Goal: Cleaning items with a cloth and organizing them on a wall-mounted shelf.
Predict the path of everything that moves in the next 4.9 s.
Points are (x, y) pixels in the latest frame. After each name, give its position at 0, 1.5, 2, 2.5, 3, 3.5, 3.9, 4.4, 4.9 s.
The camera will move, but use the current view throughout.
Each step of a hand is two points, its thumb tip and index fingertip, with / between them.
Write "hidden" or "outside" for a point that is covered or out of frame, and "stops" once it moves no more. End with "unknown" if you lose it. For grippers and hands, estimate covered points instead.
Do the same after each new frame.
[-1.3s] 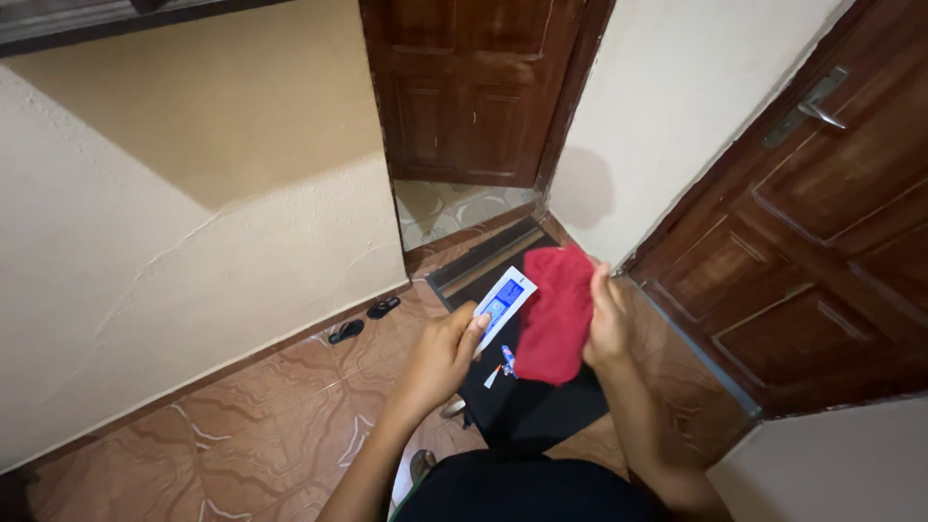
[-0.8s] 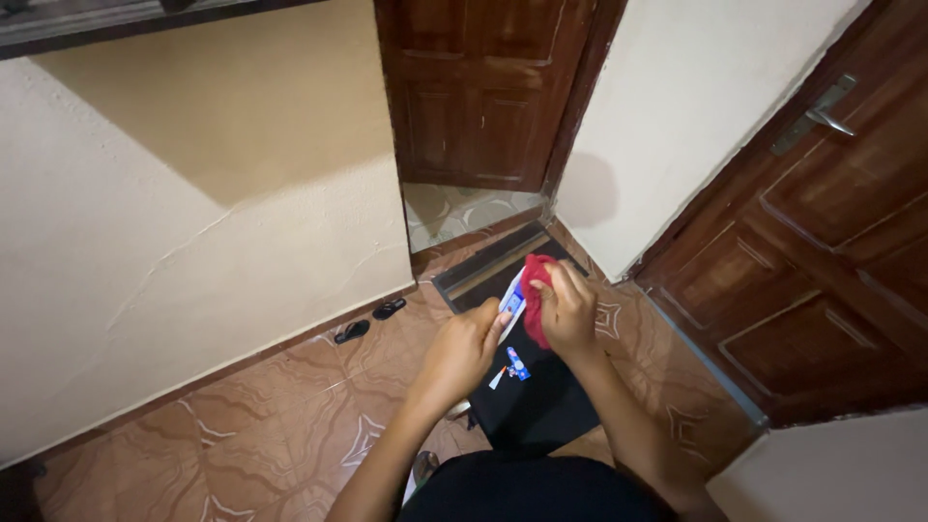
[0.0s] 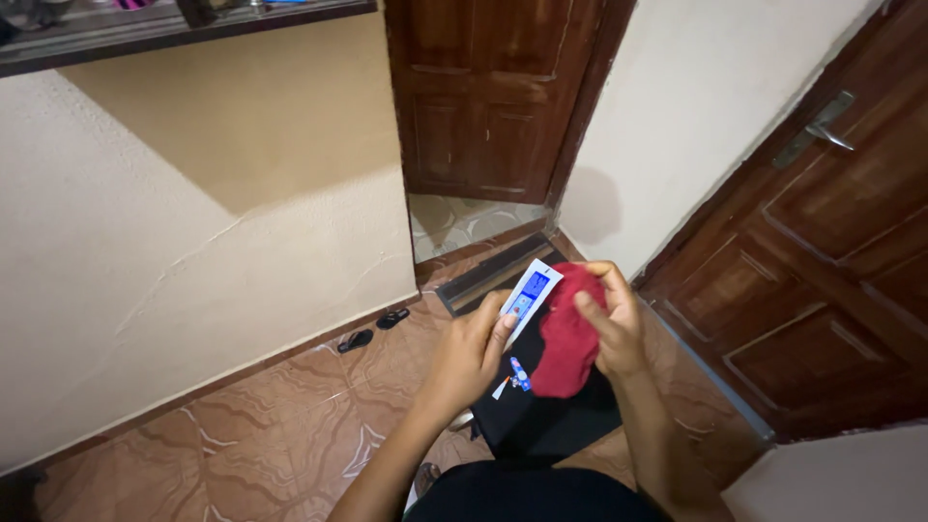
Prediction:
blue and white Odomos tube: (528, 297) (521, 317) (519, 316) (516, 330) (529, 321) (507, 304) (476, 285) (484, 292) (485, 288)
red cloth: (567, 332) (547, 331) (544, 355) (560, 349) (548, 356) (556, 327) (535, 354) (496, 292) (504, 333)
left hand: (512, 314)/(516, 299) (521, 301)/(517, 304) (520, 306)/(510, 314) (523, 312)/(516, 319) (539, 328)/(531, 314) (493, 287)/(496, 258) (484, 297)/(467, 234) (462, 282)/(476, 242) (468, 284)/(475, 246)
right hand: (579, 291)/(577, 268) (563, 275)/(554, 277) (537, 312)/(533, 312) (575, 294)/(558, 301) (549, 303)/(551, 314) (509, 347)/(512, 329) (515, 332)/(534, 302) (501, 281)/(506, 261) (501, 357)/(483, 329)

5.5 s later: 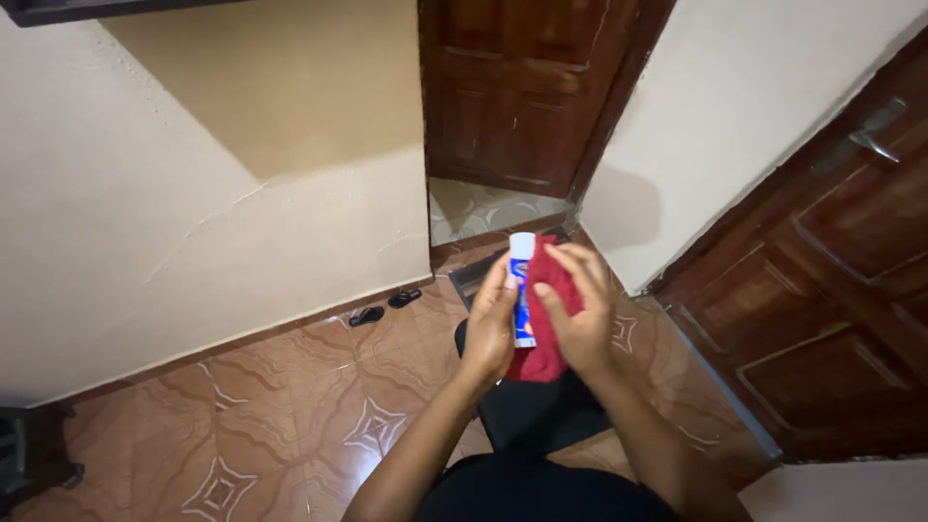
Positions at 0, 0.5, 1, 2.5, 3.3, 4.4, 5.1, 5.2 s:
blue and white Odomos tube: (522, 291) (488, 286) (465, 282) (185, 124) outside outside outside outside
red cloth: (547, 313) (533, 377) (517, 366) (224, 169) (209, 32) (202, 56) (226, 64) (241, 78)
left hand: (514, 277)/(525, 248) (467, 277)/(467, 245) (459, 282)/(461, 249) (160, 131)/(179, 128) outside outside (175, 20)/outside (194, 34)/outside
right hand: (540, 283)/(552, 251) (526, 337)/(522, 324) (514, 318)/(505, 314) (223, 134)/(220, 127) outside (180, 12)/outside (226, 39)/outside (241, 48)/outside

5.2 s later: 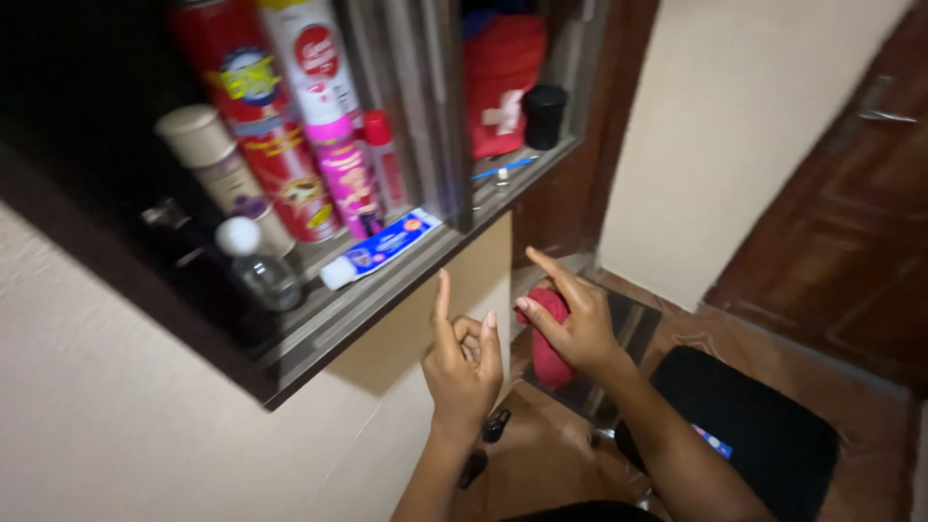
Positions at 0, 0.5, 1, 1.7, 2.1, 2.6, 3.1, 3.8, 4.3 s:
red cloth: (548, 339) (692, 387) (908, 479) (911, 498) (836, 502) (755, 516) (731, 518) (854, 469) (869, 449)
small blue tube with pink print: (712, 442) (712, 442) (712, 442) (712, 442) (712, 442) (718, 458) (702, 460) (781, 456) (717, 427)
left hand: (489, 316)/(439, 272) (654, 349)/(643, 317) (833, 424)/(817, 408) (837, 406)/(821, 397) (780, 416)/(762, 405) (759, 475)/(741, 464) (747, 508)/(723, 498) (740, 432)/(781, 459) (707, 449)/(724, 473)
right hand: (520, 302)/(532, 249) (669, 342)/(674, 313) (912, 414)/(907, 405) (895, 442)/(897, 441) (784, 463)/(775, 453) (735, 476)/(729, 457) (717, 473)/(719, 467) (810, 454)/(791, 443) (888, 438)/(877, 421)

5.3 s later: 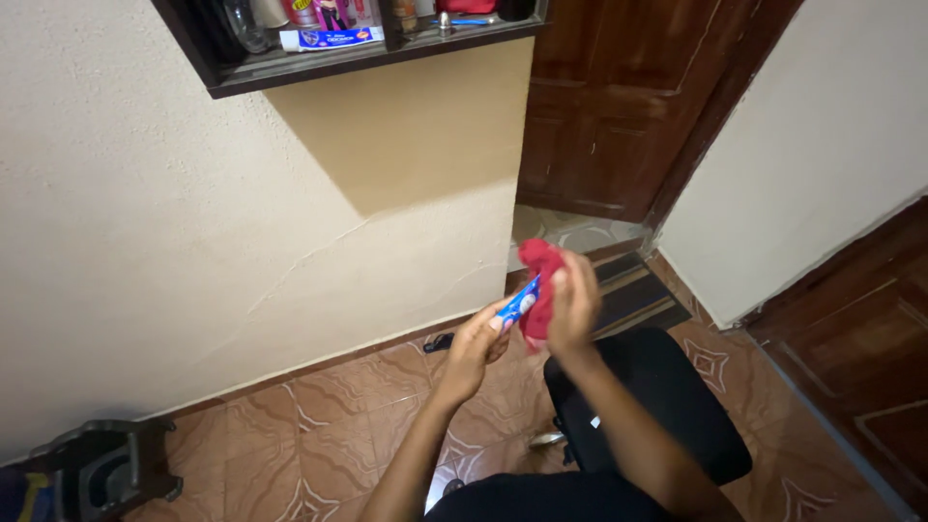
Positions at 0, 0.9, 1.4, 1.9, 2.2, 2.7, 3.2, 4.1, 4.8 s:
red cloth: (541, 294) (558, 306) (532, 333) (541, 341) (539, 338) (547, 351) (552, 351) (548, 379) (543, 383)
small blue tube with pink print: (519, 303) (526, 303) (487, 302) (487, 308) (497, 312) (496, 319) (502, 320) (499, 339) (505, 343)
small black tube cap: hidden (502, 330) (465, 292) (508, 291) (514, 298) (513, 304) (521, 302) (538, 334) (529, 341)
left hand: (499, 321)/(519, 301) (528, 329)/(517, 292) (487, 299)/(485, 282) (509, 311)/(488, 279) (513, 319)/(501, 286) (517, 324)/(501, 290) (521, 326)/(508, 292) (492, 357)/(513, 329) (512, 360)/(510, 330)
right hand: (562, 272)/(559, 253) (570, 256)/(566, 249) (535, 287)/(532, 276) (519, 300)/(518, 292) (515, 301)/(518, 297) (524, 323)/(508, 295) (528, 316)/(523, 287) (540, 349)/(533, 327) (532, 355)/(524, 335)

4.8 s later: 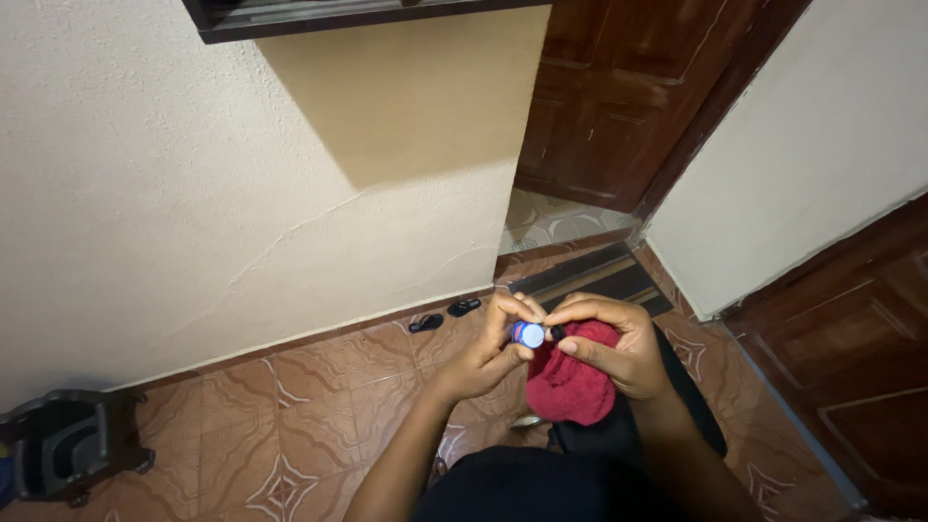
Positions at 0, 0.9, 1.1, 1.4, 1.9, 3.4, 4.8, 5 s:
red cloth: (571, 377) (570, 361) (584, 350) (590, 337) (587, 355) (554, 357) (534, 333) (536, 315)
small blue tube with pink print: (528, 335) (527, 319) (532, 317) (539, 319) (535, 314) (515, 314) (501, 317) (495, 312)
small black tube cap: (557, 334) (555, 317) (553, 315) (556, 317) (554, 311) (534, 315) hidden hidden
left hand: (537, 352)/(532, 321) (552, 338)/(535, 306) (550, 335)/(532, 304) (549, 333)/(538, 301) (550, 329)/(533, 297) (535, 326)/(519, 298) (517, 324)/(502, 299) (512, 315)/(500, 296)
right hand: (560, 348)/(551, 327) (555, 332)/(551, 303) (558, 328)/(552, 300) (559, 328)/(554, 301) (558, 322)/(556, 307) (599, 310)/(586, 288) (521, 322)/(518, 297) (518, 330)/(506, 304)

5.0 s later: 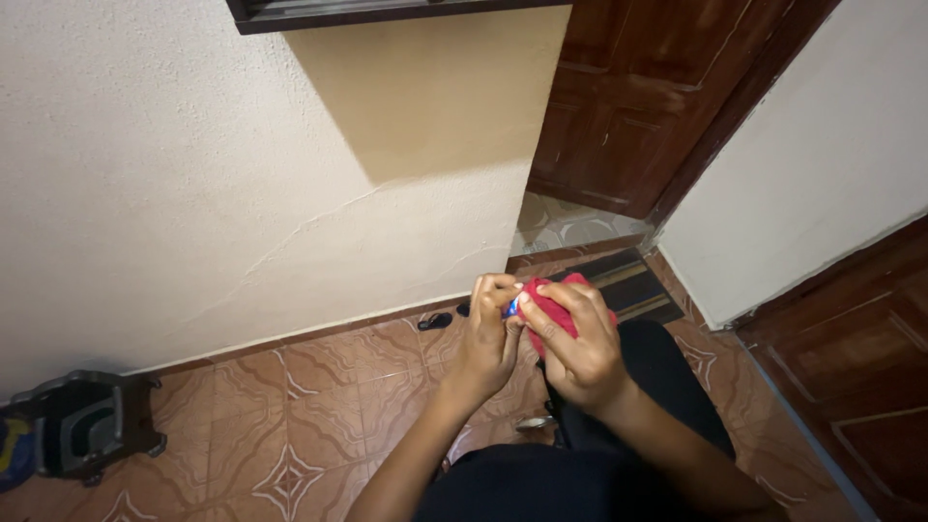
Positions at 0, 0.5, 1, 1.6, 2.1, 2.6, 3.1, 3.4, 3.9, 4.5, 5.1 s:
red cloth: (554, 310) (554, 323) (566, 334) (556, 337) (558, 335) (561, 337) (566, 349) (566, 346) (559, 355) stops
small blue tube with pink print: (512, 307) (524, 308) (532, 310) (506, 309) (528, 298) (538, 297) (543, 296) (531, 298) (513, 312) (518, 313) (526, 306)
small black tube cap: hidden hidden (547, 308) (493, 275) (536, 291) (549, 289) (554, 288) (562, 290) (553, 296) (540, 305) (536, 295)
left hand: (529, 311)/(518, 291) (538, 312)/(526, 291) (549, 321)/(531, 289) (530, 292)/(521, 267) (535, 311)/(535, 270) (541, 306)/(541, 268) (542, 310)/(545, 262) (546, 311)/(556, 263) (537, 324)/(542, 290) (535, 321)/(527, 285) (523, 312)/(533, 278)
right hand: (534, 325)/(525, 298) (547, 306)/(535, 282) (573, 314)/(579, 302) (553, 299)/(555, 287) (550, 293)/(551, 280) (559, 298)/(562, 286) (562, 305)/(569, 294) (561, 310)/(568, 298) (549, 307)/(566, 303) (580, 324)/(588, 310) (549, 308)/(555, 297)

